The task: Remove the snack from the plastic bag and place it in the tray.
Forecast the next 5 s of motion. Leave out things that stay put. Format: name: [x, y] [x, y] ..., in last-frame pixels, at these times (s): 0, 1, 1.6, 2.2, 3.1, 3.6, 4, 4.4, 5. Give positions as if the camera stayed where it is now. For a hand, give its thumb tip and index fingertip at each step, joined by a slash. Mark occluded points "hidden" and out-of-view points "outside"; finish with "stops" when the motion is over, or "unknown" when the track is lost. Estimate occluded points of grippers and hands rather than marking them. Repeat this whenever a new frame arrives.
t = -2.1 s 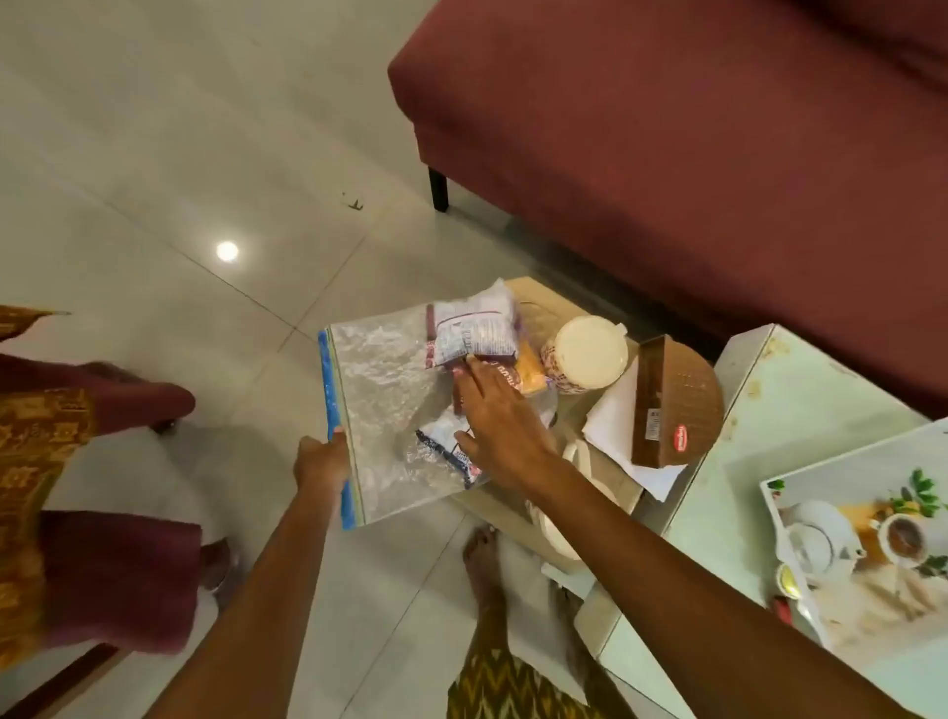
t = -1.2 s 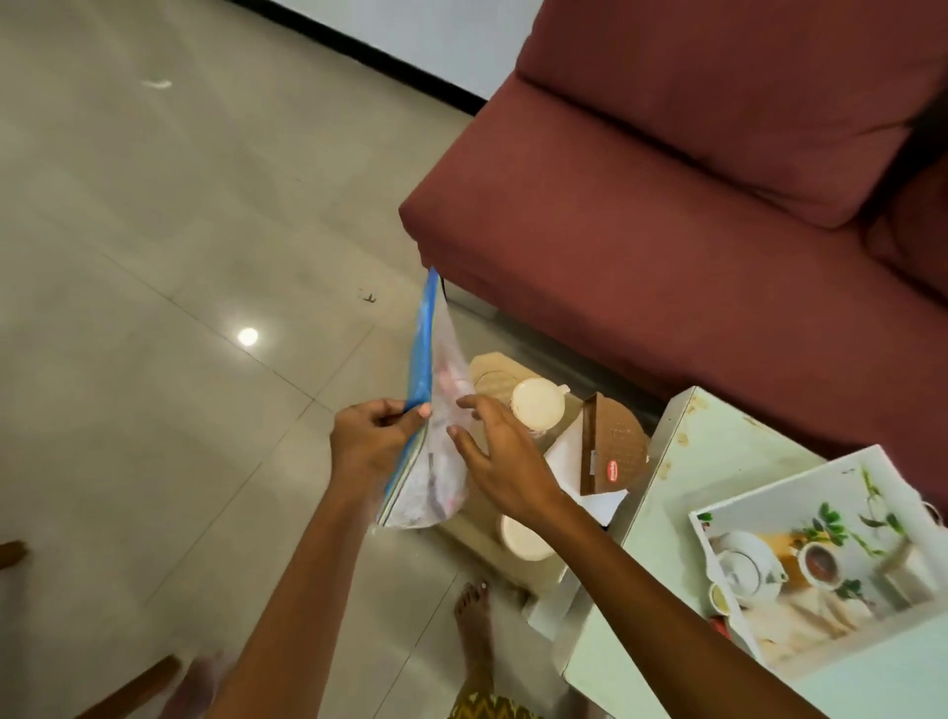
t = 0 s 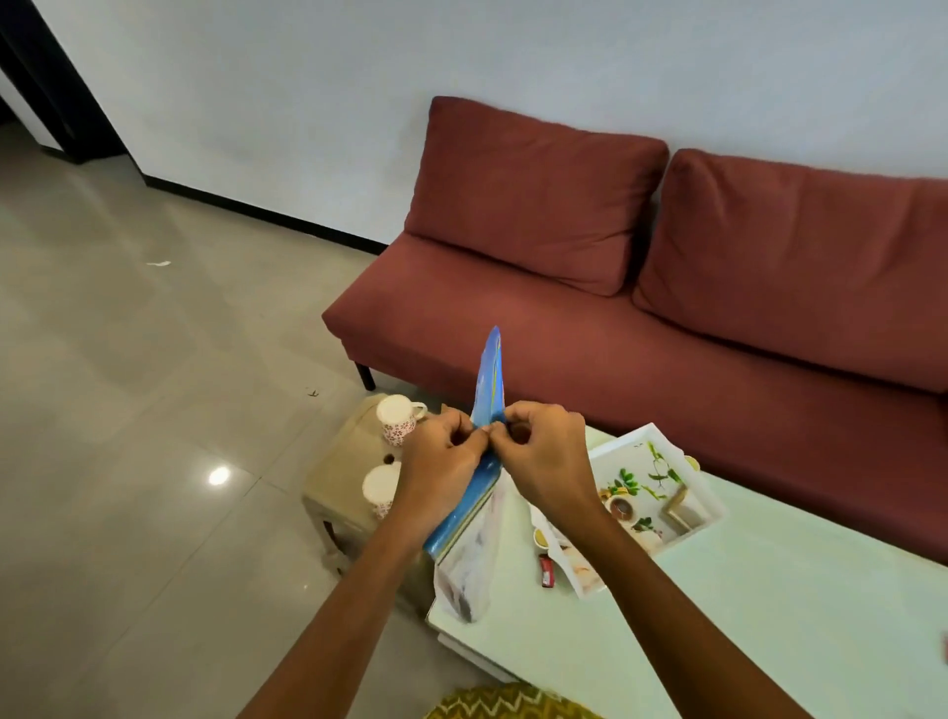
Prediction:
clear zip bag with blue seal: [474, 497] [475, 459] [496, 503] [620, 486] hidden hidden hidden [659, 462] [743, 500]
white and red snack packet: hidden hidden hidden [592, 475] [711, 479] [701, 489] [696, 487] [716, 475] [716, 475]
black salted peanuts packet: hidden [421, 516] [445, 515] hidden hidden hidden hidden hidden [620, 511]
red and orange bhujia packet: hidden [470, 445] hidden hidden hidden hidden hidden [648, 444] [707, 472]
left hand: [489, 426]/[479, 452] [432, 389]/[432, 407] [483, 413]/[484, 421] [576, 418]/[575, 423] unknown
right hand: [491, 419]/[493, 434] [571, 438]/[572, 413] [488, 503]/[483, 462] [597, 481]/[587, 459] [726, 469]/[708, 453] [716, 468]/[698, 452] [707, 477]/[708, 449] [672, 420]/[669, 422] [629, 525]/[623, 528]

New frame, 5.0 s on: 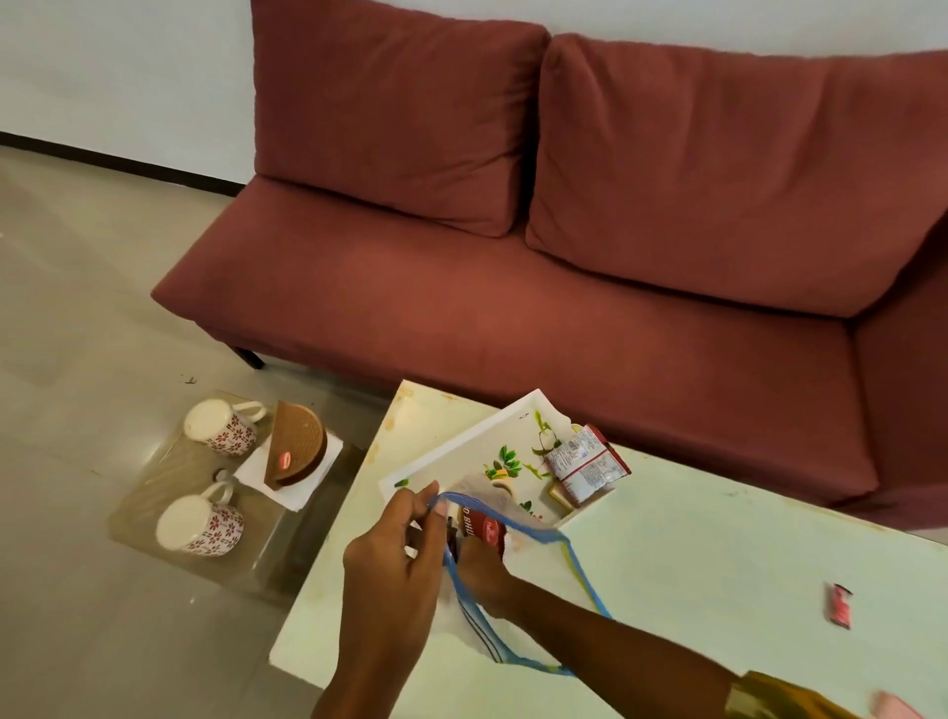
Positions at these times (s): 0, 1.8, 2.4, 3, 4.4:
clear zip bag with blue seal: [511, 581] [459, 470] [455, 474] [495, 534] [455, 467]
black salted peanuts packet: [453, 531] [546, 414] stops
red and orange bhujia packet: [483, 529] [451, 454] [444, 451] [457, 493] [557, 472]
left hand: [448, 517]/[441, 497] [389, 417]/[391, 451] [427, 433]/[415, 448] [437, 493]/[426, 485] [395, 443]/[394, 458]
right hand: [448, 561]/[450, 557] [566, 399]/[573, 409] [474, 423]/[475, 453] [448, 491]/[452, 490] [555, 468]/[573, 457]

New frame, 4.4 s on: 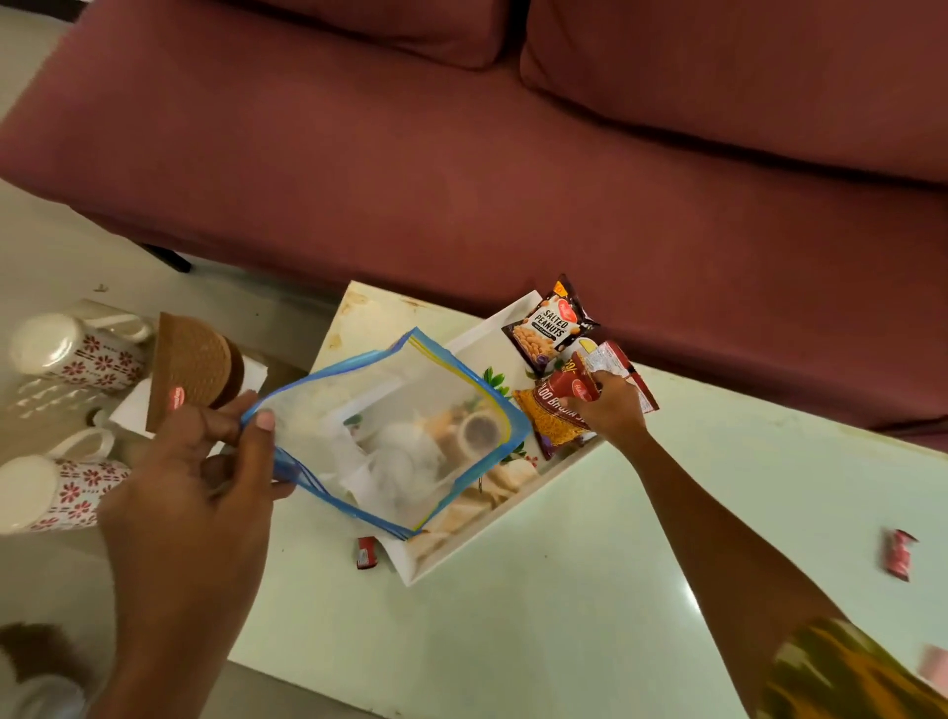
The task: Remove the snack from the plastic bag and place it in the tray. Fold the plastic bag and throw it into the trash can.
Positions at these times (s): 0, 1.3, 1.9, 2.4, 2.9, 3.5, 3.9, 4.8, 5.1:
clear zip bag with blue seal: [393, 437] [310, 571] [393, 448] [275, 427] [321, 560] hidden hidden hidden outside
right hand: [557, 398]/[582, 382] [335, 552]/[322, 462] unknown

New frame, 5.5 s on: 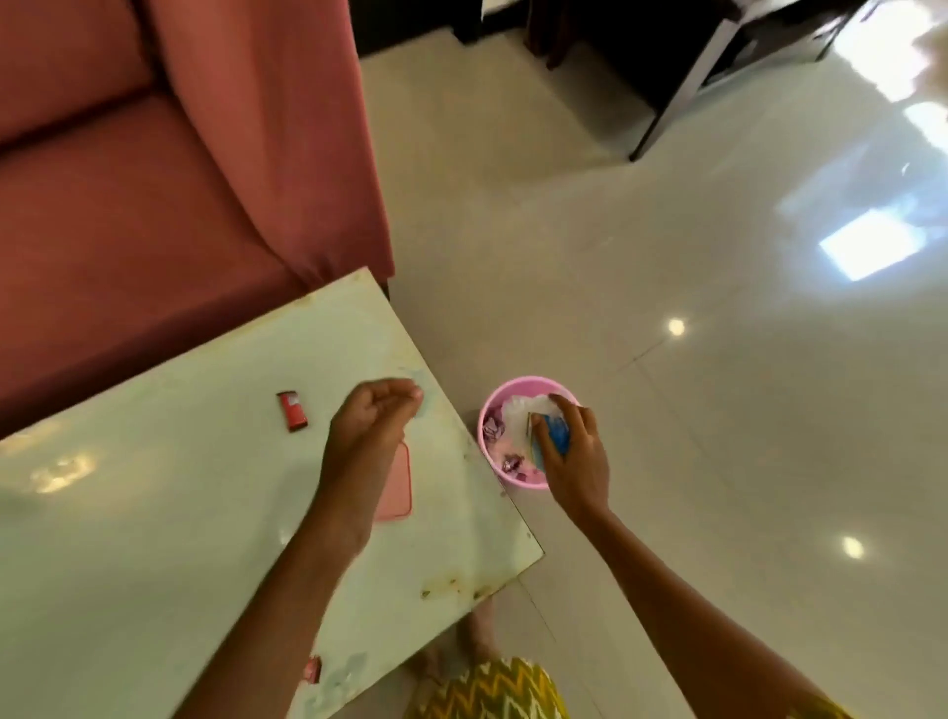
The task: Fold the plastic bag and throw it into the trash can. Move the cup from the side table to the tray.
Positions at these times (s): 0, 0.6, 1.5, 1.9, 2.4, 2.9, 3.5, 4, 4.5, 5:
left hand: [415, 389]/[420, 379] [448, 397]/[453, 393] unknown
right hand: [537, 421]/[555, 396] [520, 439]/[543, 405] [178, 562]/[188, 430] unknown

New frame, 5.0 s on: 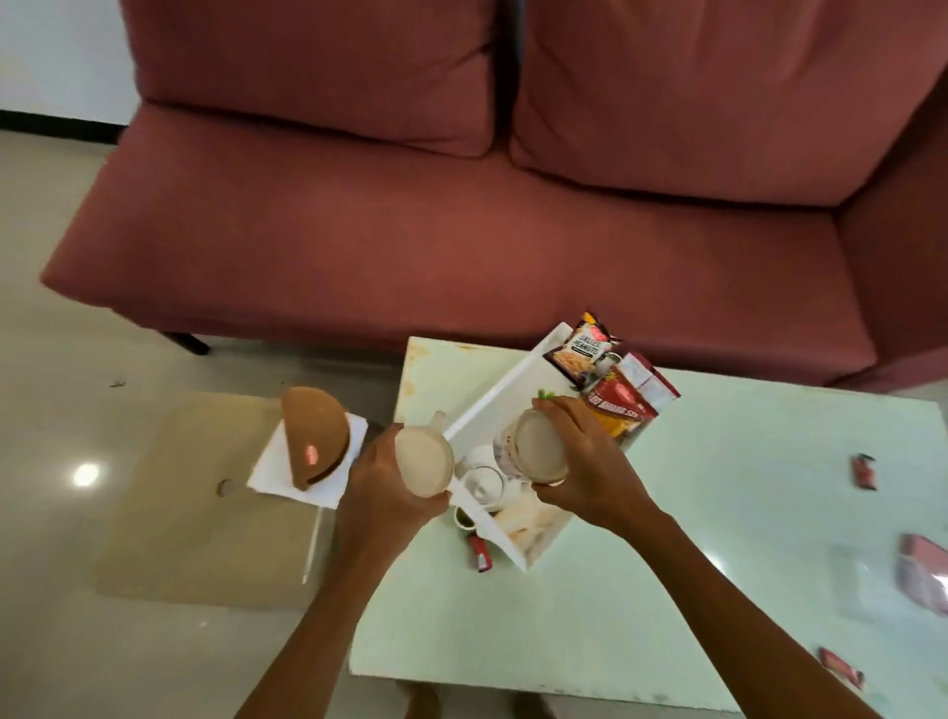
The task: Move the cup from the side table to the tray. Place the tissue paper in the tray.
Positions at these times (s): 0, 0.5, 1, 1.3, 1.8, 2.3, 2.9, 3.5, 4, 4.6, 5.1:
white mug with red flowers: [532, 446] [579, 456] [573, 450] [571, 448] [574, 447] stops
white mug with red flowers: [422, 461] [530, 422] [536, 408] stops
brown semicircular napkin holder: [314, 434] [314, 434] [314, 434] [314, 434] [314, 434] [314, 434] [314, 432] [303, 430] [470, 465] [486, 468] [491, 472]
left hand: [461, 500]/[411, 436] [560, 449]/[521, 396] [564, 433]/[531, 382] [566, 430]/[529, 382] [557, 443]/[518, 381] [411, 461]/[384, 427] [299, 490]/[274, 465] [281, 499]/[260, 466] [371, 511]/[354, 470] [410, 519]/[394, 477] [362, 516]/[342, 479]
right hand: [531, 488]/[537, 401] [581, 486]/[591, 421] [583, 473]/[582, 416] [579, 470]/[581, 414] [563, 479]/[576, 411] [420, 468]/[432, 429] [318, 443]/[336, 448] [318, 437]/[324, 445] [488, 488]/[499, 471] [504, 501]/[519, 469] [369, 473]/[392, 447]

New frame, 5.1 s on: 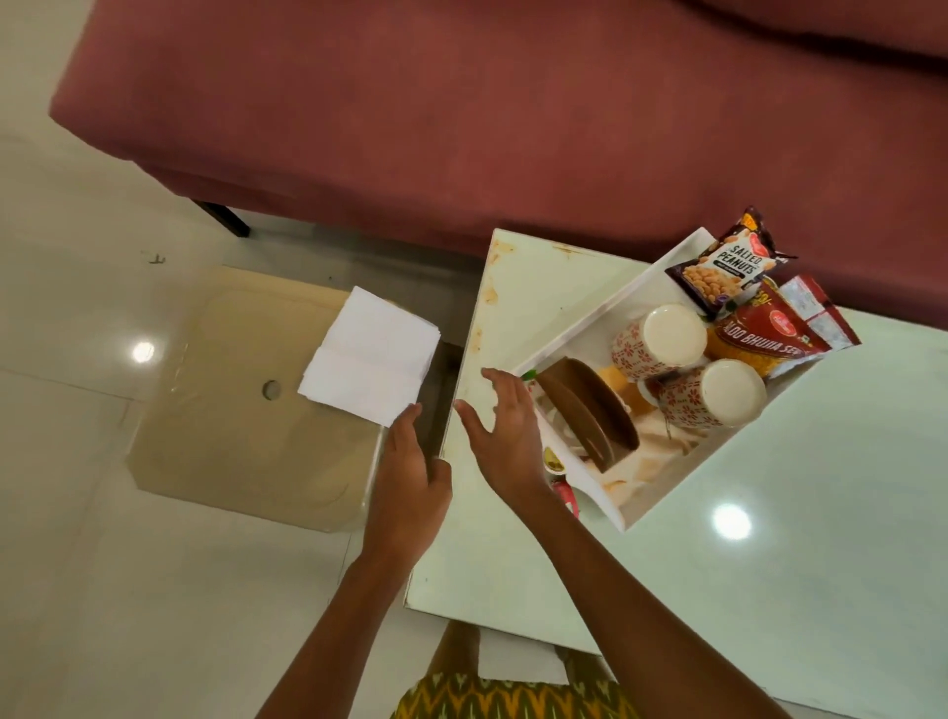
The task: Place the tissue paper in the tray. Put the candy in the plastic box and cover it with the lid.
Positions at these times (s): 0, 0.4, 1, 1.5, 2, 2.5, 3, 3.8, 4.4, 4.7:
stack of white tissues: [370, 357] [369, 357] [383, 352] [505, 402] [546, 413] [591, 439] [599, 411] stops
left hand: [443, 450]/[418, 399] [359, 439]/[341, 388] [377, 427]/[382, 424] [468, 409]/[474, 388] [549, 354]/[550, 368] [573, 405]/[548, 386] [585, 375]/[577, 368] [569, 384]/[546, 391] [561, 453]/[535, 464] [544, 447]/[515, 452]
right hand: [452, 396]/[479, 366] [399, 353]/[417, 365] [402, 369]/[421, 350] [521, 432]/[556, 394] [574, 501]/[579, 429] [649, 503]/[636, 459] [640, 471]/[636, 444] [638, 482]/[661, 455] [861, 321]/[871, 316] [820, 243]/[800, 265]

